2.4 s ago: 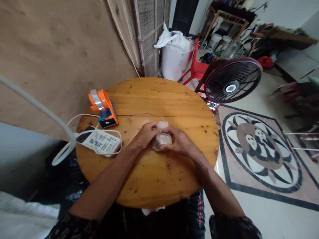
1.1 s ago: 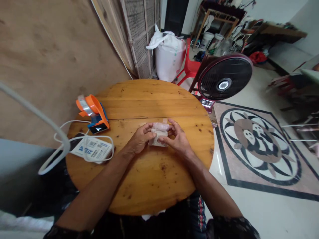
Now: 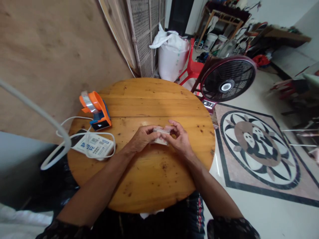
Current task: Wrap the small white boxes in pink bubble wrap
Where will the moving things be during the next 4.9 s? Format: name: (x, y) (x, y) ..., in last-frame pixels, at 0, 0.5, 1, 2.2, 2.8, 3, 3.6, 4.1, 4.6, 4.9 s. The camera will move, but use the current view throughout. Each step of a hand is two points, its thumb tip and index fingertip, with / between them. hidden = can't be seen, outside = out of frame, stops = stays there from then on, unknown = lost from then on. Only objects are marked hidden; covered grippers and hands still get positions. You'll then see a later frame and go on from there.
left hand: (162, 134)/(165, 130) (163, 135)/(164, 131) (162, 134)/(163, 130) (158, 130)/(161, 129) (157, 127)/(158, 124) (158, 128)/(158, 124) (158, 128)/(159, 126) (158, 128)/(159, 126) (156, 129)/(159, 124) (154, 135)/(158, 122)
right hand: (163, 135)/(168, 121) (168, 132)/(167, 130) (167, 133)/(163, 133) (166, 136)/(159, 132) (164, 138)/(170, 117) (159, 141)/(164, 120) (160, 139)/(159, 126) (161, 139)/(158, 129) (162, 139)/(160, 125) (161, 142)/(162, 123)

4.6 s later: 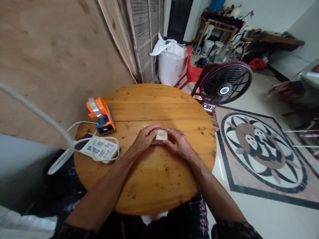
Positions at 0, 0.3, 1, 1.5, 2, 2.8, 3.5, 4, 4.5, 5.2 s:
left hand: (158, 132)/(161, 127) (157, 137)/(161, 125) (163, 141)/(165, 125) (164, 140)/(167, 132) (163, 137)/(166, 132) (164, 136)/(166, 136) (160, 141)/(164, 128) (162, 139)/(162, 121) stops

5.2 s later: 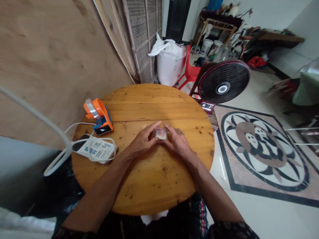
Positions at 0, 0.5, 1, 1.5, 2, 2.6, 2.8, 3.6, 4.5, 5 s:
right hand: (162, 140)/(163, 124) (161, 140)/(163, 123) (163, 141)/(165, 122) (164, 142)/(165, 123) (164, 140)/(164, 124) (164, 142)/(164, 124) (164, 139)/(163, 128) (165, 134)/(162, 135) (166, 136)/(161, 135) (166, 136)/(161, 136)

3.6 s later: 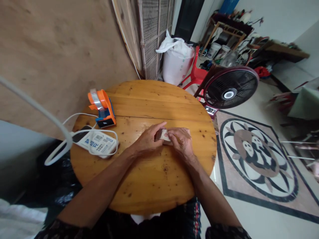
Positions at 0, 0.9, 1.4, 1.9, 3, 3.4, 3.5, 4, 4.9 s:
right hand: (170, 134)/(167, 135) (170, 136)/(166, 135) (171, 137)/(166, 136) (168, 137)/(167, 131) (169, 134)/(163, 130) (177, 134)/(171, 130) (180, 132)/(176, 127) (181, 132)/(177, 127) (171, 150)/(176, 131)

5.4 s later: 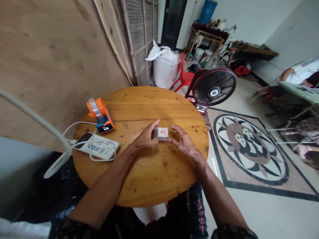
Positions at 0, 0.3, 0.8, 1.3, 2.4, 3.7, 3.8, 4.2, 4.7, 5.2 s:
small white box with red logo: (162, 133) (163, 132) (163, 132) (163, 132) (163, 131) (162, 135) (162, 137) (161, 140) (165, 132) (165, 132)
left hand: (157, 141)/(159, 121) (147, 124)/(148, 118) (137, 119)/(145, 119) (149, 124)/(152, 122) (160, 132)/(156, 122) (166, 142)/(159, 120) (166, 140)/(158, 120) (160, 129)/(159, 119) (158, 129)/(158, 123) (163, 135)/(161, 123)
right hand: (168, 140)/(169, 126) (184, 127)/(181, 123) (179, 127)/(178, 125) (170, 127)/(169, 126) (166, 125)/(166, 127) (170, 117)/(171, 119) (170, 113)/(171, 115) (170, 103)/(171, 106) (164, 107)/(166, 110) (163, 116)/(172, 122)

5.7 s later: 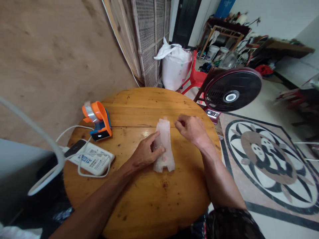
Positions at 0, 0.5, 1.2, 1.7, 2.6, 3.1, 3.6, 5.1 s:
pink bubble wrap sheet: (164, 146) (164, 145) (166, 142) (164, 142) (162, 139) (160, 148) (161, 147) (154, 147)
left hand: (164, 148)/(161, 132) (161, 143)/(158, 131) (162, 143)/(156, 135) (148, 138)/(148, 141) (158, 145)/(158, 133) (160, 171)/(162, 173) (163, 167)/(167, 135) (162, 164)/(169, 137)
right hand: (175, 122)/(176, 127) (178, 125)/(178, 128) (181, 124)/(182, 130) (176, 125)/(175, 127) (180, 126)/(180, 128) (180, 126)/(180, 127) (181, 126)/(181, 128) (154, 177)/(145, 155)

